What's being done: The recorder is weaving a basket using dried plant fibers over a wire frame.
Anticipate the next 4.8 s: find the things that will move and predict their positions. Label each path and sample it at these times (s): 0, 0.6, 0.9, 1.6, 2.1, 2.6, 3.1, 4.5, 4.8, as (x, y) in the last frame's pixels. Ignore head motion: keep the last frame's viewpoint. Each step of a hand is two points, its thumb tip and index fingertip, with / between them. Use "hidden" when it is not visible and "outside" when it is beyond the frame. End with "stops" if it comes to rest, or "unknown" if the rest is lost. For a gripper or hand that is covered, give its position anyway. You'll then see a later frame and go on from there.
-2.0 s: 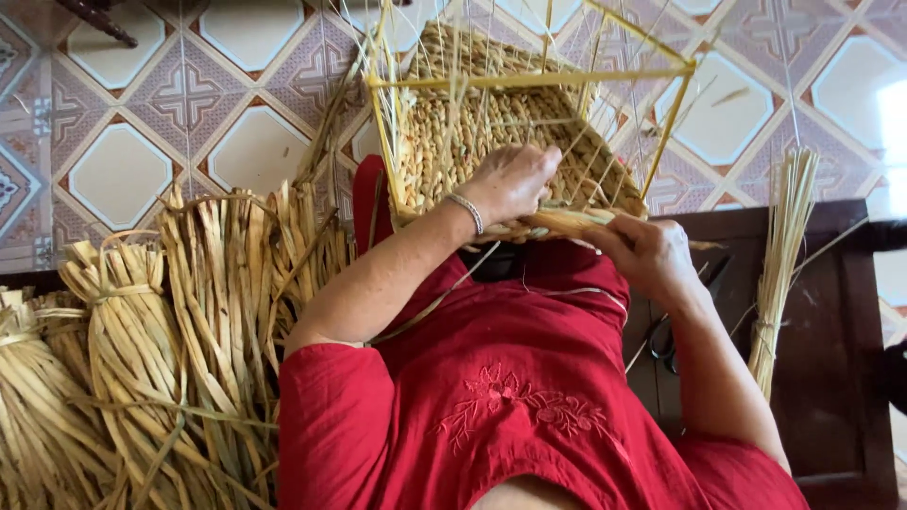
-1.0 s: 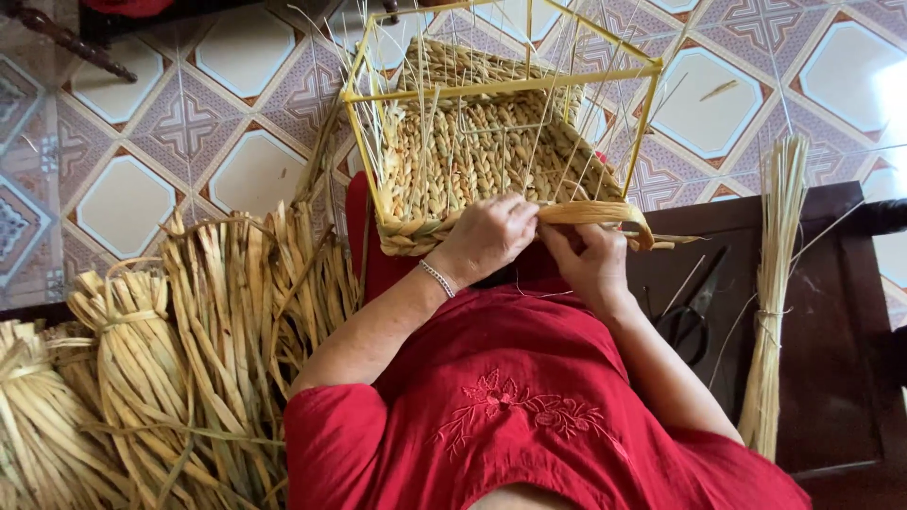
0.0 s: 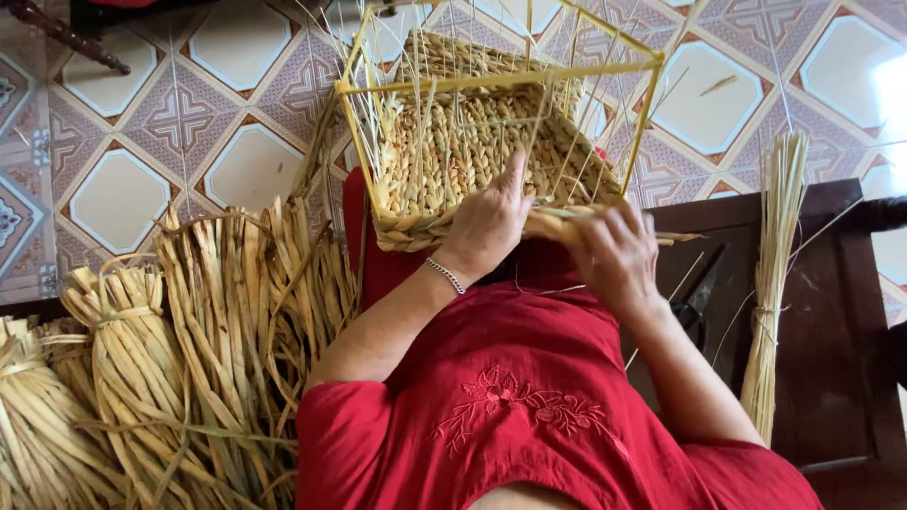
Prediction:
woven basket on yellow wire frame: (490, 133) (485, 134) (467, 136) (466, 158) (457, 154) (480, 147) (494, 136) (498, 129) (505, 122)
long dried fiber strand: hidden hidden hidden hidden (294, 253) (502, 269) (832, 287) (586, 219) (593, 220)
left hand: (530, 195)/(520, 149) (527, 197)/(518, 189) (516, 206)/(513, 195) (314, 218)/(307, 217) (315, 264)/(310, 254) (474, 299)/(471, 280) (517, 210)/(515, 188) (539, 188)/(530, 194) (527, 213)/(554, 186)
right hand: (568, 239)/(579, 223) (539, 224)/(542, 198) (549, 227)/(534, 215) (552, 219)/(543, 221) (544, 222)/(539, 218) (535, 248)/(515, 244) (781, 207)/(780, 191) (581, 251)/(588, 240) (617, 200)/(621, 194)

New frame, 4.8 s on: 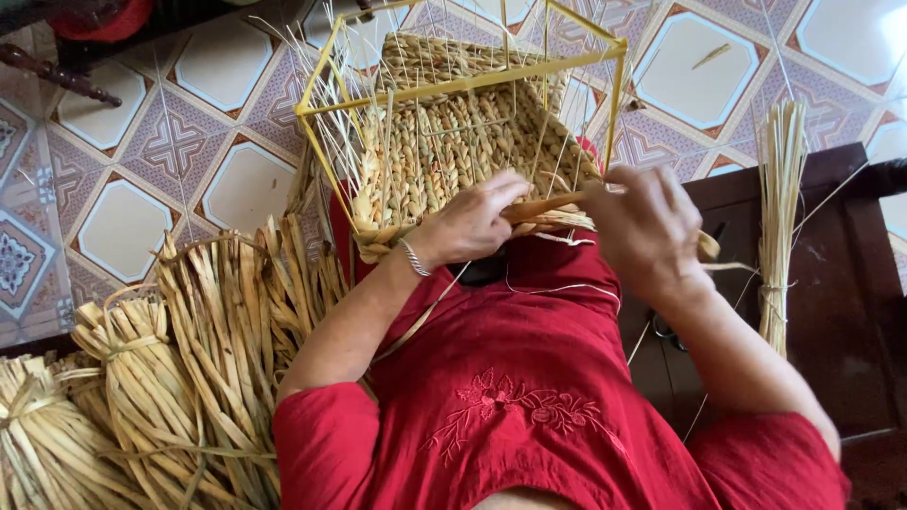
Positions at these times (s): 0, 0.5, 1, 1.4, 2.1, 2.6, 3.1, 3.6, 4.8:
long dried fiber strand: (570, 220) (593, 239) hidden hidden hidden hidden hidden hidden hidden
left hand: (503, 217)/(528, 188) (529, 209)/(521, 196) (512, 217)/(513, 215) (518, 180)/(524, 137) (528, 213)/(552, 183) (571, 224)/(547, 213) (533, 223)/(543, 209) (533, 193)/(530, 191) (553, 220)/(573, 184)
right hand: (583, 203)/(587, 196) (593, 195)/(610, 201) (548, 201)/(576, 189) (572, 214)/(585, 196) (576, 222)/(580, 209) (571, 209)/(581, 212) (572, 206)/(586, 201) (574, 215)/(589, 215) (626, 201)/(621, 191)

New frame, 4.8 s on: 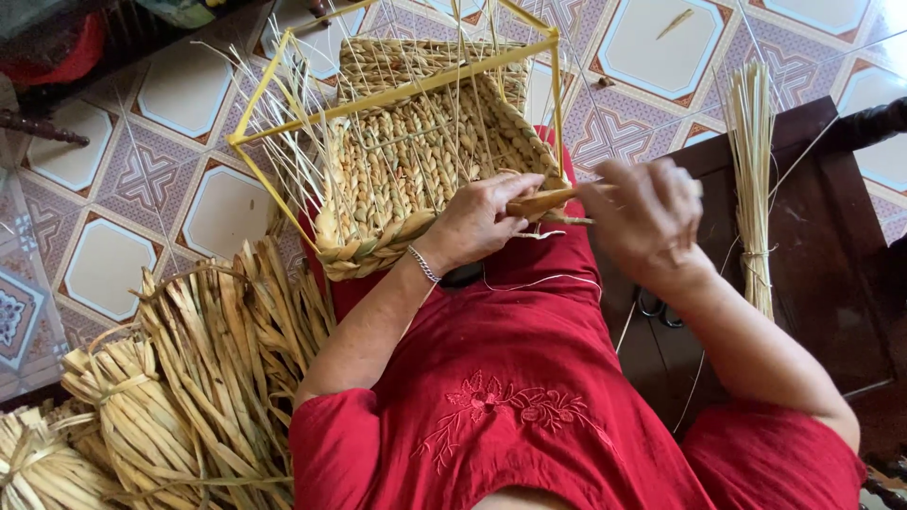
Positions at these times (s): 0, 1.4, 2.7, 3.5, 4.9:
left hand: (523, 218)/(539, 180) (521, 174)/(534, 146) (541, 190)/(538, 177) (553, 187)/(549, 188) (499, 203)/(522, 203)
right hand: (591, 194)/(584, 185) (580, 207)/(593, 197) (557, 148)/(541, 137) (599, 155)/(585, 161) (552, 205)/(549, 198)

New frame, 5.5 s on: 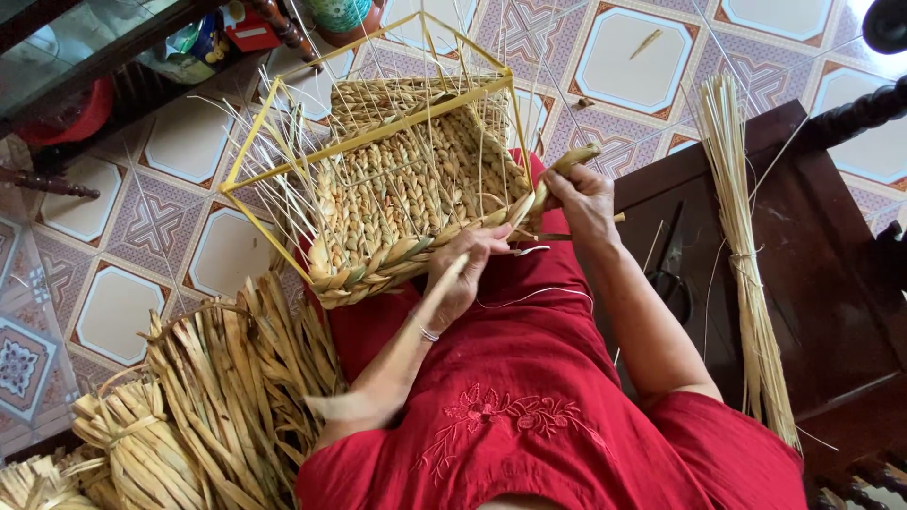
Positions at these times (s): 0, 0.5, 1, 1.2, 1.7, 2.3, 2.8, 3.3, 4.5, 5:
woven basket on yellow wire frame: (394, 173) (397, 183) (400, 176) (407, 173) (407, 173) (396, 178) (380, 198) (391, 186) (404, 209) (421, 192)
left hand: (486, 248)/(502, 250) (503, 270)/(522, 240) (521, 199)/(504, 159) (517, 229)/(511, 193) (491, 297)/(491, 277) (341, 302)/(389, 297) (450, 272)/(452, 264) (503, 243)/(502, 239) (444, 253)/(427, 254) (276, 304)/(276, 303)
right hand: (549, 173)/(542, 177) (529, 183)/(525, 172) (531, 199)/(528, 192) (538, 194)/(540, 190) (534, 194)/(541, 191) (538, 208)/(544, 190) (522, 231)/(513, 222) (521, 226)/(514, 217) (546, 216)/(537, 219) (559, 202)/(552, 202)

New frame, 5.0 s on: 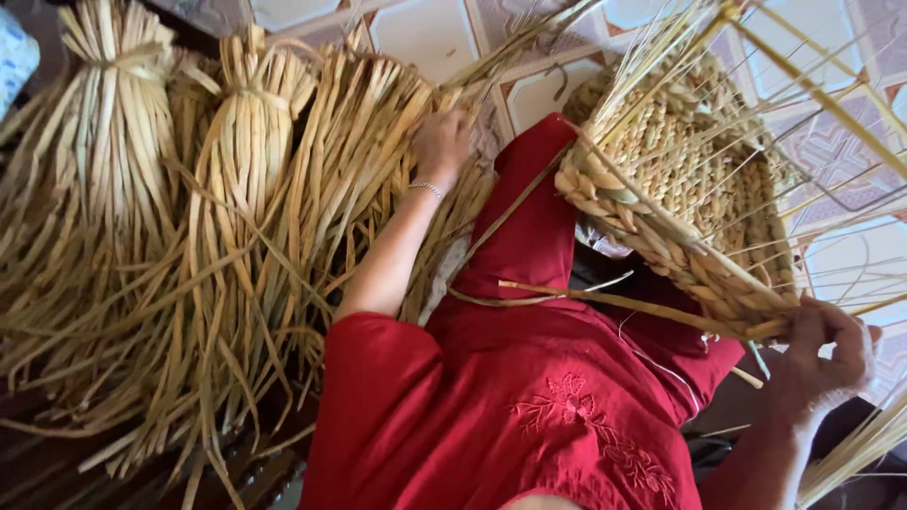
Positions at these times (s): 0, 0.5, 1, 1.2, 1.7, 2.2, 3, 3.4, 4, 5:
woven basket on yellow wire frame: (697, 191) (702, 189) (760, 195) (776, 195) (759, 192) (759, 189) (760, 193) (766, 195) (759, 193) (779, 201)
flat dried fiber strand: (448, 120) (453, 124) (641, 235) (665, 244) (666, 258) (683, 275) hidden hidden hidden hidden
left hand: (468, 126)/(466, 124) (452, 129)/(455, 122) (721, 288)/(755, 273) (771, 331)/(790, 315) (752, 331)/(767, 324) (670, 290)/(685, 279) (774, 294)/(774, 288) (718, 286)/(728, 312) (670, 268)/(675, 267) (711, 312)/(728, 301)
right hand: (804, 327)/(801, 321) (788, 326)/(798, 318) (788, 331)/(797, 331) (782, 346)/(796, 347) (785, 324)/(801, 328) (775, 328)/(789, 310) (781, 327)/(788, 315) (776, 308)/(784, 308) (756, 300)/(759, 307) (754, 318)/(763, 306)

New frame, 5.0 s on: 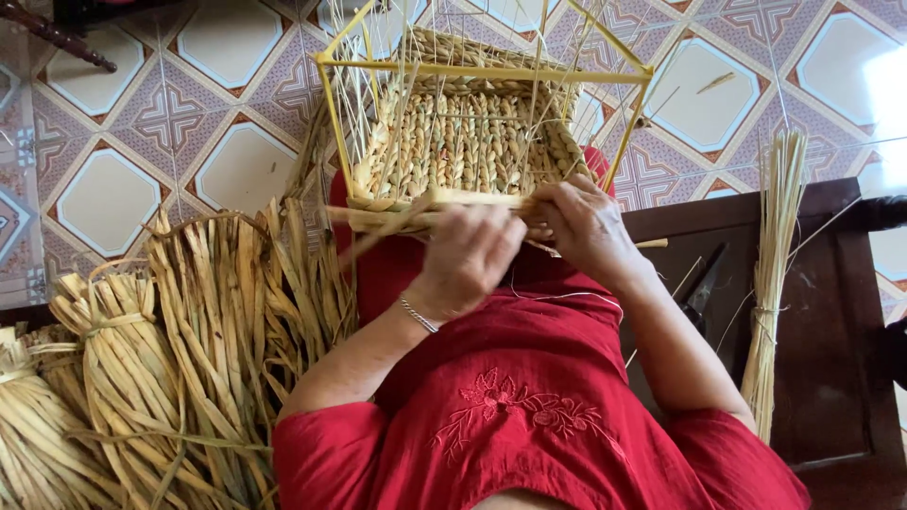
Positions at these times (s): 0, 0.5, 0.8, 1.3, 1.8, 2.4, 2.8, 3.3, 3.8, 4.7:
left hand: (510, 228)/(509, 213) (526, 187)/(518, 178) (500, 236)/(520, 238) (470, 222)/(469, 195) (438, 224)/(441, 208) (466, 246)/(457, 223) (459, 215)/(454, 213) (504, 189)/(499, 180) (484, 196)/(492, 191) (460, 232)/(459, 223)
right hand: (540, 209)/(537, 196) (555, 195)/(549, 186) (536, 189)/(536, 180) (522, 199)/(525, 195) (529, 191)/(532, 187) (532, 175)/(546, 164) (515, 221)/(508, 197) (528, 206)/(525, 196) (528, 195)/(525, 183) (510, 188)/(512, 192)

